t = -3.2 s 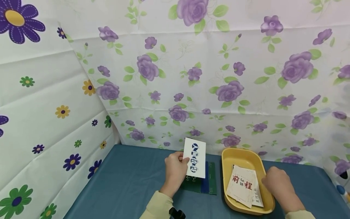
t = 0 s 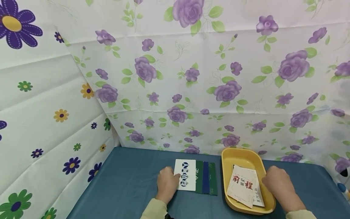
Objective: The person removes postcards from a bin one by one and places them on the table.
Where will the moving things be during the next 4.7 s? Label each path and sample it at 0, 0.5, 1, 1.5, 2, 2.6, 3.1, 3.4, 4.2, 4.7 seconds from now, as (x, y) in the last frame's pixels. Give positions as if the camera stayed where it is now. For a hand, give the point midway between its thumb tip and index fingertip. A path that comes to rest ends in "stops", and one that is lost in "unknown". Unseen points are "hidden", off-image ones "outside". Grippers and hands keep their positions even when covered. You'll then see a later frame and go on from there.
cream postcard with red characters: (242, 186) (242, 186) (242, 186) (242, 186) (242, 186) (247, 186) (249, 185) (249, 185) (247, 179) (244, 173)
left hand: (175, 173) (183, 161) (206, 156) (228, 167) (238, 177) (240, 184) (240, 186) (239, 184) (237, 180) (233, 170)

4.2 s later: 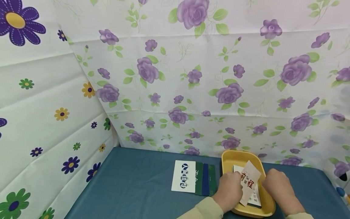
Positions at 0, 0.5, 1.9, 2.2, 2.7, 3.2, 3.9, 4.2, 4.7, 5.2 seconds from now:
cream postcard with red characters: (248, 182) (245, 176) (181, 160) (177, 167) (178, 173) (179, 175) stops
left hand: (237, 183) (233, 172) (174, 159) (169, 166) (170, 171) (167, 176) (170, 175) (170, 171) (195, 156) (224, 162)

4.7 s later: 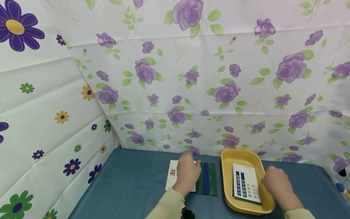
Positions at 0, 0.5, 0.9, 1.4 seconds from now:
left hand: (194, 155) (223, 161) (239, 173) (240, 179)

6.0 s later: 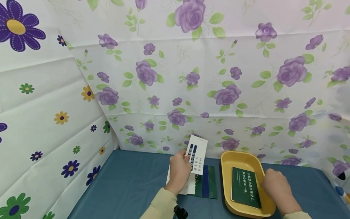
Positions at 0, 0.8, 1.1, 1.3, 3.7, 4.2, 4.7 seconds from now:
white postcard with blue text bars: (197, 155) (174, 168) (173, 173) (172, 176) stops
left hand: (187, 153) (164, 166) (163, 171) (162, 174) (208, 154) (236, 172) (240, 180)

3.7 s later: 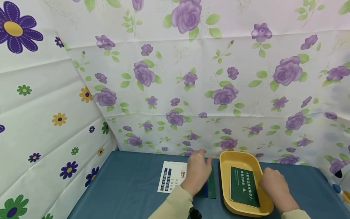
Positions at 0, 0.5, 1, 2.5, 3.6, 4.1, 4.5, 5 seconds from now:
green postcard with two white text lines: (244, 187) (244, 187) (248, 186) (247, 186) (246, 184) (244, 180) (234, 170) (220, 158)
left hand: (206, 153) (234, 171) (238, 179) (235, 182) (235, 183) (233, 179) unknown

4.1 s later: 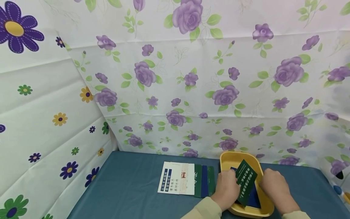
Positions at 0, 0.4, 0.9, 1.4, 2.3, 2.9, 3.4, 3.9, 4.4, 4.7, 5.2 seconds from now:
green postcard with two white text lines: (245, 181) (235, 172) (220, 159) (197, 153) (164, 164) (165, 175) stops

